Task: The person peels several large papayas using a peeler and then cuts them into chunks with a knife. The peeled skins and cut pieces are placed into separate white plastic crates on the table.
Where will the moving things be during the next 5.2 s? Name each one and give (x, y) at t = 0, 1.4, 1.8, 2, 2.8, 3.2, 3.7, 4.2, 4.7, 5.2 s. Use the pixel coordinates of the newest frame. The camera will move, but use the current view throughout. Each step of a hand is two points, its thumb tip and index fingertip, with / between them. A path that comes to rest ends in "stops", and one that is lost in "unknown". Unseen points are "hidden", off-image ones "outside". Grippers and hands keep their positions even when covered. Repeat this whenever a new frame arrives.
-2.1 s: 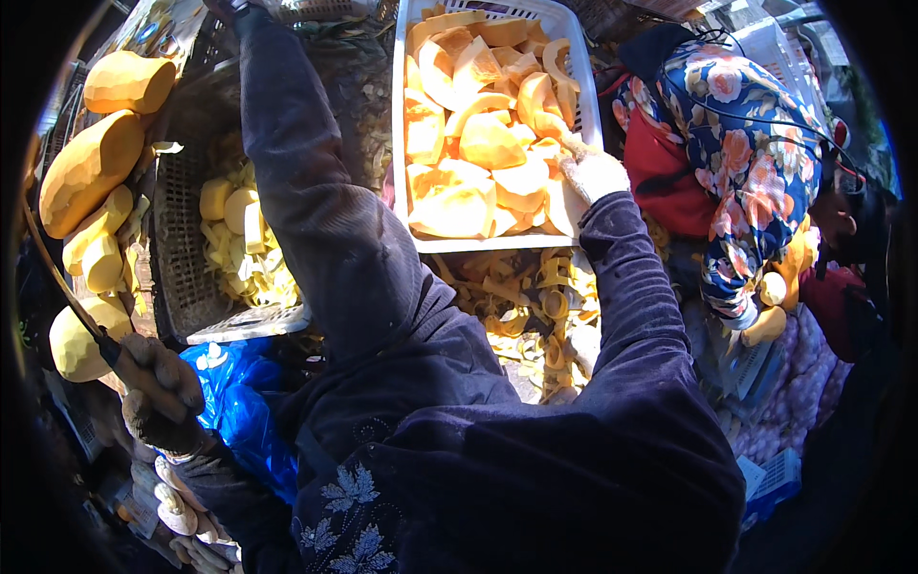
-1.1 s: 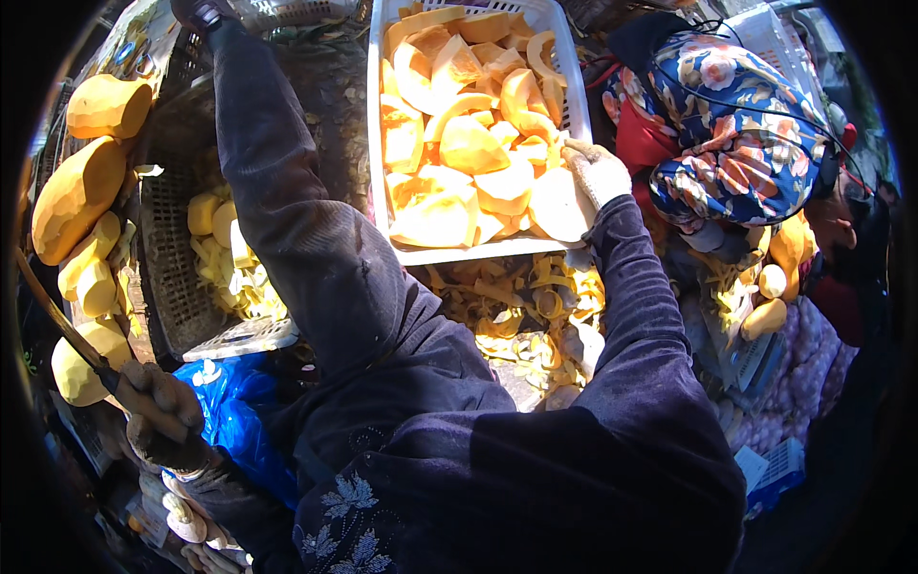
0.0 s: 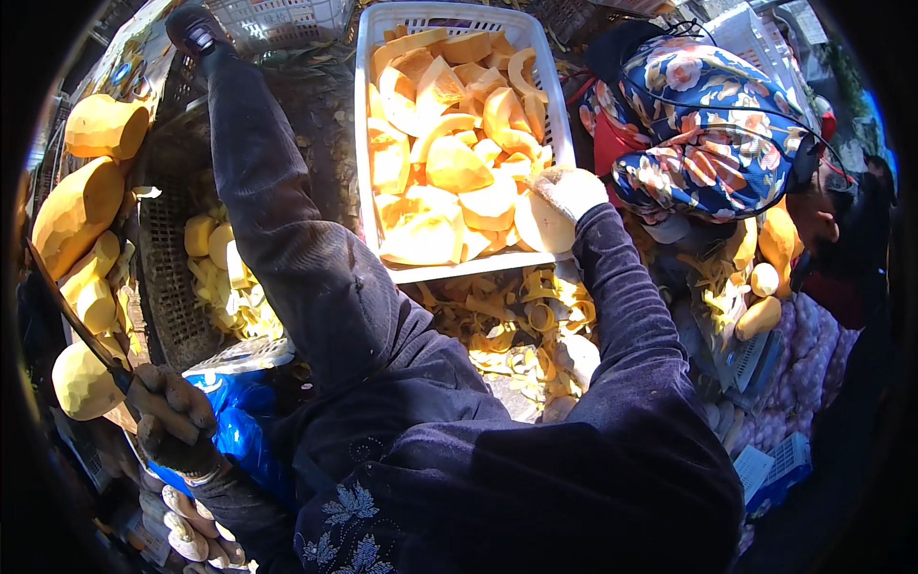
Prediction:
cleaver with wooden handle: (100, 353) (89, 380) (97, 375) (97, 371) (103, 372) (109, 353) (117, 343) (93, 326) (152, 275) (147, 305)
wide round papaya slice: (544, 221) (541, 188) (543, 196) stops
thick round pale papaya slice: (238, 263) (238, 263) (238, 263) (238, 263) (212, 276) (419, 53) (507, 62) (492, 60) (506, 57) (506, 57)
round pale papaya slice: (221, 244) (221, 244) (221, 244) (221, 244) (221, 244) (221, 244) (221, 244) (221, 244) (235, 244) (248, 243)
left hand: (148, 424)/(151, 366) (125, 439)/(131, 382) (131, 417)/(143, 372) (138, 426)/(154, 381) (139, 422)/(142, 383) (145, 400)/(144, 370) (150, 398)/(156, 365) (122, 387)/(135, 352) (195, 401)/(207, 374) (166, 412)/(187, 404)
right hand: (531, 183)/(537, 176) (541, 167)/(553, 142) (378, 116)/(398, 69) (208, 240)/(227, 183) (211, 266)/(223, 228) (447, 42)/(461, 29) (511, 45)/(525, 31) (462, 15)/(466, 5) (245, 215)/(235, 218) (249, 226)/(244, 217)

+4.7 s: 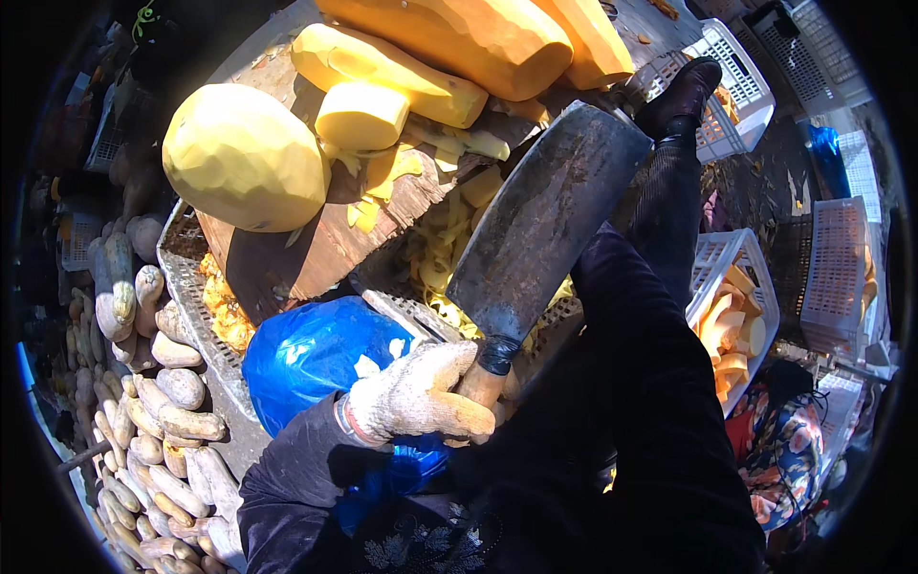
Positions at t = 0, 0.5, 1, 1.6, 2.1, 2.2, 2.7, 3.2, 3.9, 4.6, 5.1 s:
cleaver with wooden handle: (538, 244) (487, 247) (358, 237) (343, 232) (389, 232) (406, 228) (454, 239) (697, 246) (676, 237) (675, 246) (667, 253)
round pale papaya slice: (500, 228) (498, 230) (496, 232) (471, 233) (706, 273) (740, 292) (734, 265) (745, 271) stops
round yellow papaya slice: (480, 187) (480, 187) (480, 187) (480, 187) (480, 187) (480, 187) (480, 187) (480, 187) (480, 187) (480, 187) (513, 176)
left hand: (491, 429)/(493, 392) (434, 405)/(450, 404) (368, 421)/(396, 386) (362, 414)/(391, 367) (369, 364)/(395, 335) (376, 359)/(406, 335) (435, 356)/(442, 341) (659, 371)/(641, 333) (506, 192)/(472, 171) (501, 176)/(483, 165) (519, 177)/(515, 172)
right hand: (539, 222)/(524, 208) (511, 217)/(511, 203) (502, 206)/(510, 207) (474, 227)/(494, 217) (728, 294)/(733, 263) (757, 305)/(759, 289) (740, 279)/(750, 275) (715, 316)/(685, 279) (654, 263)/(631, 277) (653, 276)/(627, 278) (667, 299)/(631, 291)

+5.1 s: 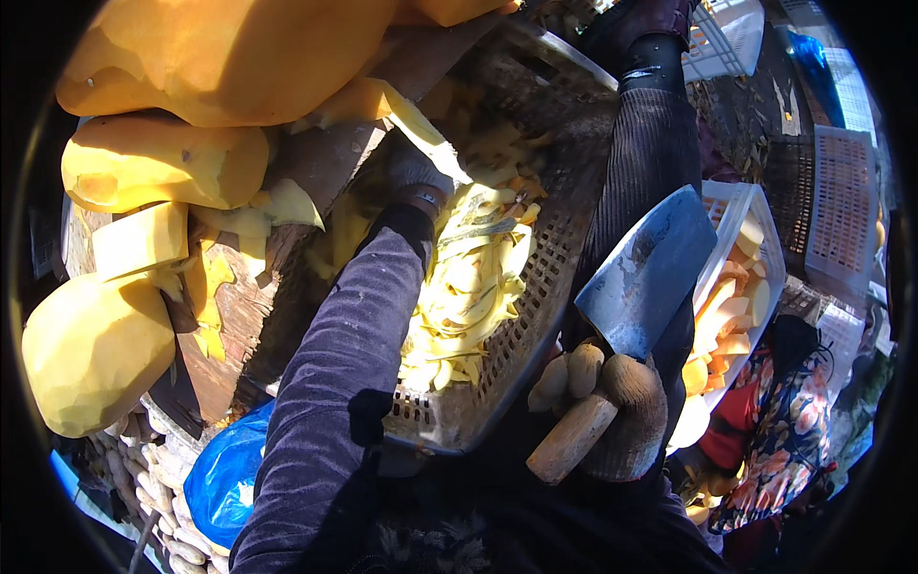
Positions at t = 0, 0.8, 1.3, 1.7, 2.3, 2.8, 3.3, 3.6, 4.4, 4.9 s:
cleaver with wooden handle: (643, 287) (642, 290) (652, 288) (709, 330) (685, 378) (657, 353) (658, 381) (663, 384) (736, 406) (775, 384)
round yellow papaya slice: (419, 148) (470, 116) (473, 130) (443, 251) (655, 349) (640, 351) (627, 342) (634, 347) (708, 418) (708, 418)
left hand: (430, 143)/(425, 135) (439, 131)/(432, 126) (433, 129)/(438, 127) (408, 254)/(415, 229) (660, 354)/(637, 309) (642, 361)/(635, 326) (639, 367)/(639, 325) (637, 379)/(645, 325) (647, 481)/(640, 449) (699, 461)/(698, 407)
right hand: (640, 364)/(582, 364) (646, 396)/(573, 426) (592, 372)/(559, 370) (658, 425)/(636, 380) (651, 418)/(652, 406) (636, 400)/(637, 387) (644, 403)/(636, 405) (641, 406)/(634, 402) (690, 448)/(680, 427) (625, 343)/(683, 320)

